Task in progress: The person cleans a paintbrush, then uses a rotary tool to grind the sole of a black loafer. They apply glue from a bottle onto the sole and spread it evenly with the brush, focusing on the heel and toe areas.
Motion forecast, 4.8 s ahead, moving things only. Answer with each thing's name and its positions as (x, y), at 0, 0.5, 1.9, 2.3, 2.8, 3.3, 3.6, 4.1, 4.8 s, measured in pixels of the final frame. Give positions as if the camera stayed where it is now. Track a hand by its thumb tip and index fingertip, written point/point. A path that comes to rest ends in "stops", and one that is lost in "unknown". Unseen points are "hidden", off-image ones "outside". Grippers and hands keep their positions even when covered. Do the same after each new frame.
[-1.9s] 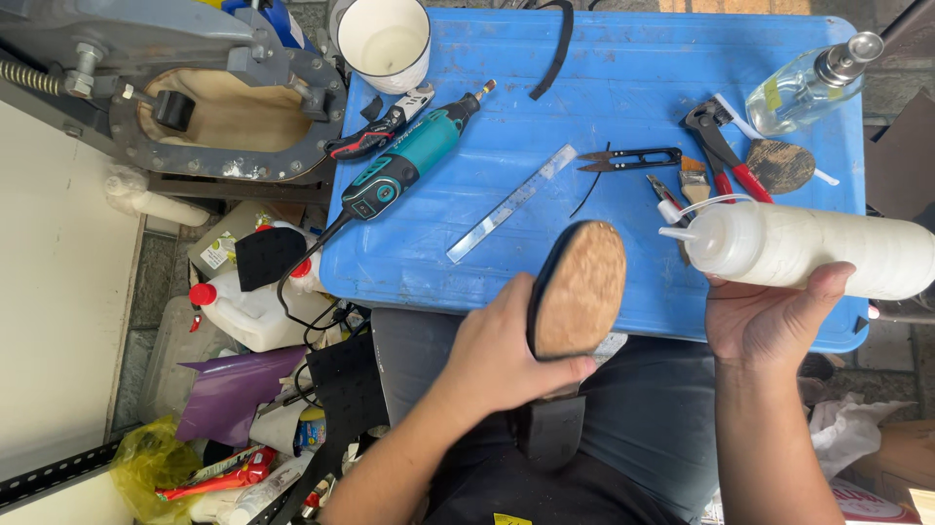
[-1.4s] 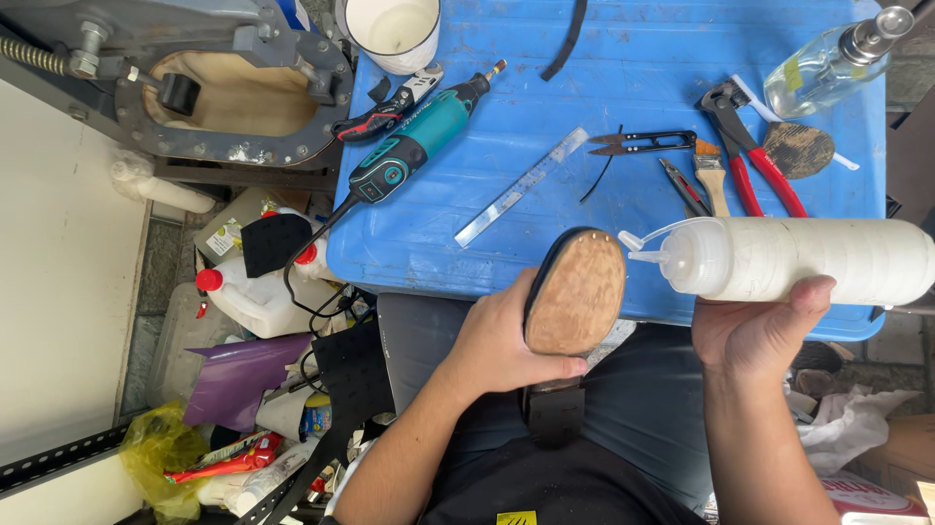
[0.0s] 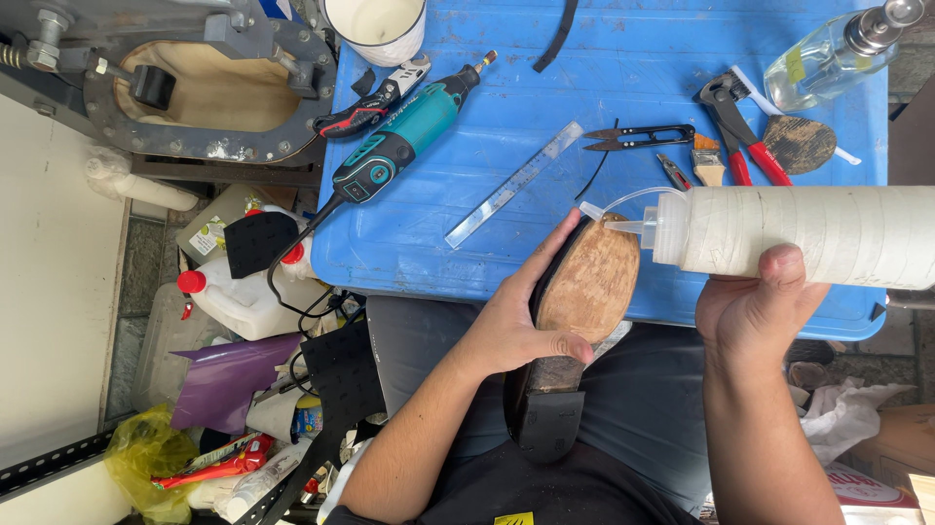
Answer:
black loafer with tan sole: (571, 335) (571, 335) (568, 333) (568, 332) (567, 332) (569, 333) (566, 332) (520, 276) (535, 269)
white glue squeeze bottle: (804, 235) (800, 233) (782, 257) (769, 271) (758, 290) (774, 292) (742, 255) (693, 79) (662, 46)
left hand: (597, 365)/(574, 214) (593, 348)/(573, 216) (584, 343)/(574, 215) (583, 344)/(574, 214) (584, 350)/(573, 213) (581, 354)/(576, 215) (588, 341)/(572, 213) (523, 228)/(537, 159) (525, 230)/(537, 171)
right hand: (789, 253)/(793, 205) (787, 247)/(791, 201) (757, 279)/(772, 227) (743, 294)/(757, 245) (730, 319)/(739, 269) (779, 321)/(752, 265) (827, 272)/(733, 217) (734, 88)/(654, 76) (625, 227)/(635, 185)

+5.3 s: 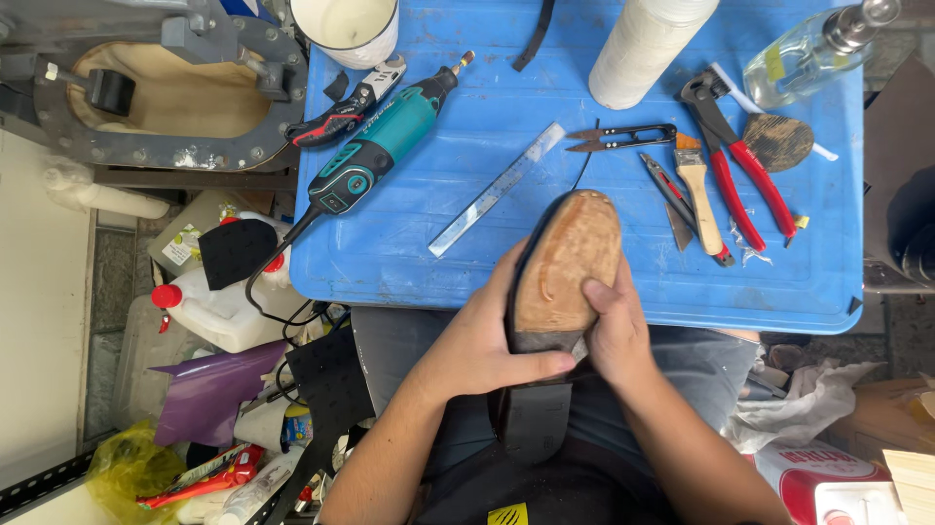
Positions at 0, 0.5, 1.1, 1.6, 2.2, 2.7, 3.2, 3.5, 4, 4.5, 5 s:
black loafer with tan sole: (555, 321) (536, 315) (565, 326) (585, 326) stops
wooden-handled paintbrush: (698, 194) (709, 207) (737, 236) (739, 267) (726, 271) (728, 272) (741, 230) (749, 217) (725, 264) (705, 262) (706, 267)
left hand: (571, 369)/(543, 235) (541, 343)/(531, 231) (580, 363)/(535, 224) (601, 367)/(564, 231) (605, 365)/(568, 229) (605, 363)/(566, 227) (604, 362)/(563, 222) (604, 359)/(564, 220) (605, 359)/(568, 223) (605, 360)/(572, 223) (606, 360)/(580, 225)
right hand: (604, 275)/(593, 232) (727, 234)/(731, 215) (685, 241)/(688, 232) (663, 236)/(685, 229) (664, 242)/(676, 229) (661, 247)/(673, 238) (685, 247)/(683, 232) (696, 228)/(696, 215) (663, 243)/(679, 233) (652, 238)/(668, 228) (648, 244)/(663, 231)

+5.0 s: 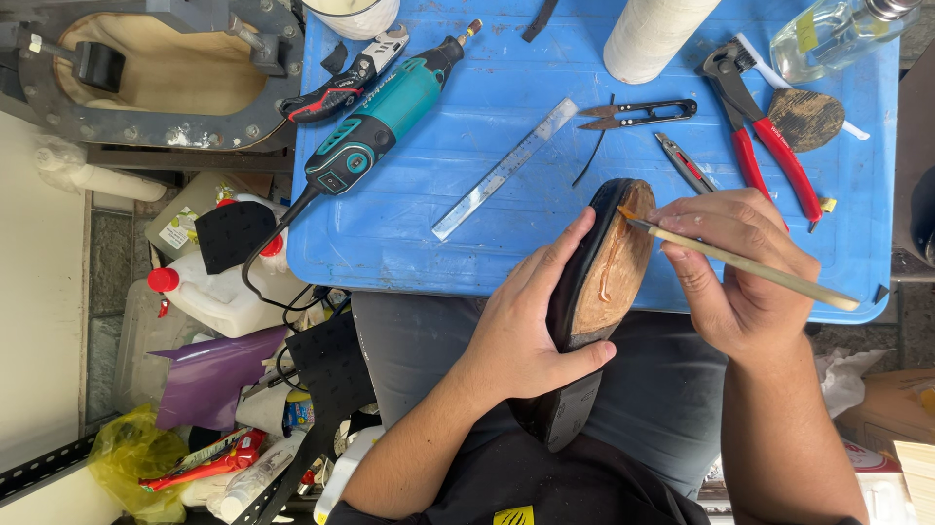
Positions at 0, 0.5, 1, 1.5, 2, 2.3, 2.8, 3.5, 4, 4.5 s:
wooden-handled paintbrush: (735, 260) (728, 269) (732, 265) (726, 287) (715, 302) (711, 313) (701, 318) (731, 269) (725, 256) (712, 278)
left hand: (611, 354)/(586, 211) (610, 352)/(585, 210) (610, 352)/(585, 210) (608, 350)/(581, 208) (608, 351)/(584, 207) (610, 350)/(583, 207) (609, 349)/(584, 207) (609, 326)/(586, 178) (614, 330)/(593, 181) (615, 330)/(594, 183)
right hand: (659, 233)/(676, 218) (656, 243)/(672, 227) (659, 246)/(676, 231) (645, 261)/(659, 244) (645, 271)/(654, 256) (640, 282)/(651, 263) (632, 292)/(643, 273) (651, 258)/(663, 243) (645, 246)/(656, 229) (637, 258)/(647, 241)

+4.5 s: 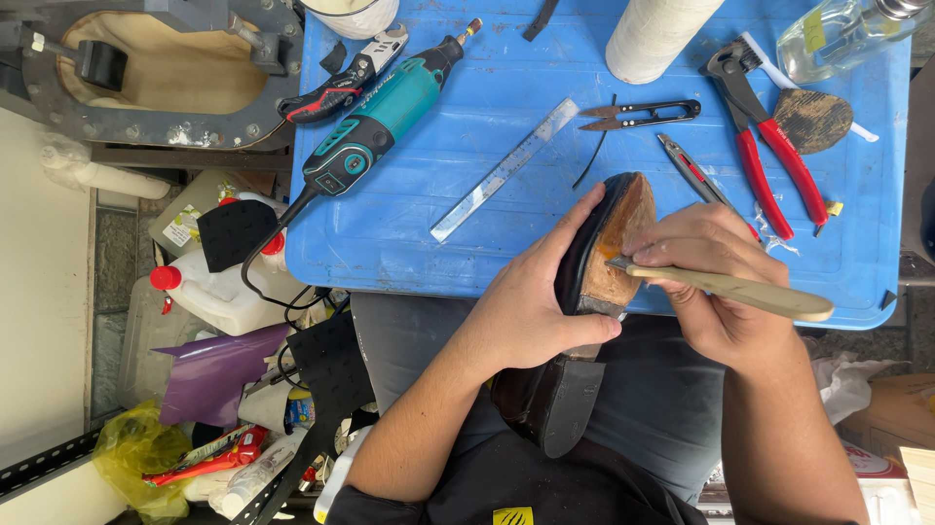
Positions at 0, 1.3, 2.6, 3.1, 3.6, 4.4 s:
wooden-handled paintbrush: (716, 284) (700, 298) (717, 293) (732, 283) (691, 294) (706, 299)
right hand: (639, 263)/(649, 245) (636, 273)/(649, 258) (636, 270)/(644, 261) (646, 277)/(656, 260) (637, 270)/(637, 261) (641, 281)/(637, 271)

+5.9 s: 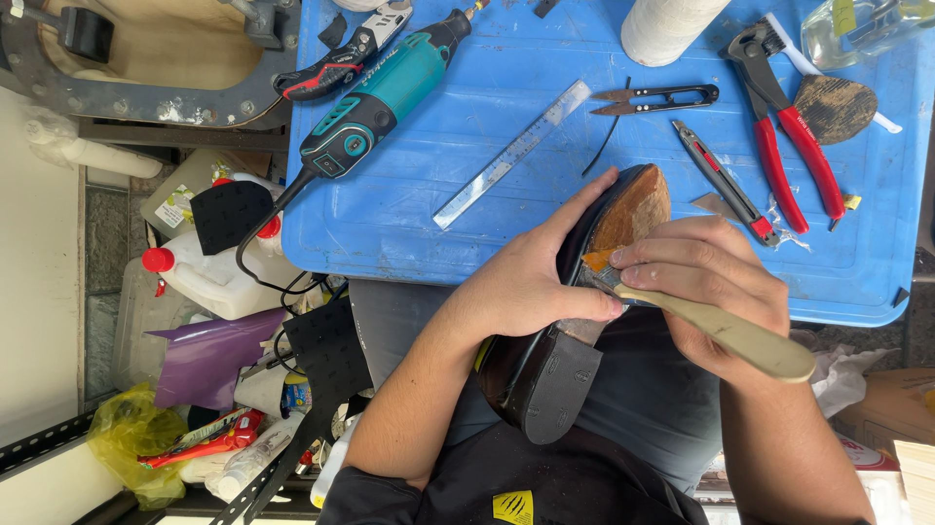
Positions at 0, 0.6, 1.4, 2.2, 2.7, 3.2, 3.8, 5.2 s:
wooden-handled paintbrush: (698, 314) (707, 317) (716, 312) (731, 239) (759, 256) (753, 270) (722, 296) (736, 245)
right hand: (634, 281)/(637, 268) (633, 307)/(635, 280) (654, 278)/(663, 261) (662, 271)/(673, 239) (679, 259)/(707, 235) (678, 266)/(673, 251) (669, 306)/(654, 280) (670, 246)/(664, 236)

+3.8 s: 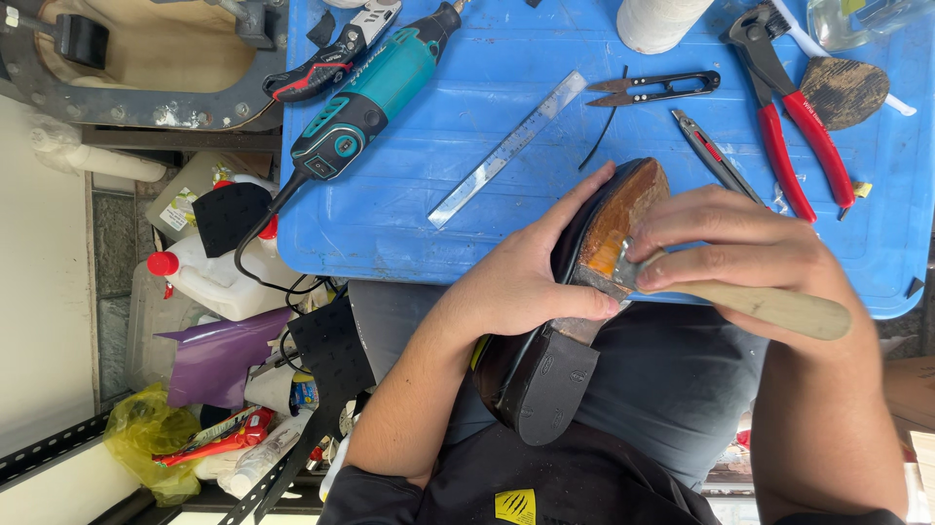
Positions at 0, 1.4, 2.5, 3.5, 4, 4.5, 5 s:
wooden-handled paintbrush: (722, 293) (736, 240) (801, 199) (751, 278) (748, 288) (711, 215) (702, 212)
right hand: (667, 304)/(650, 277) (668, 240)/(661, 232) (709, 222)/(707, 208) (693, 283)/(666, 264) (692, 298)/(671, 274) (661, 264)/(675, 212) (654, 264)/(668, 206)

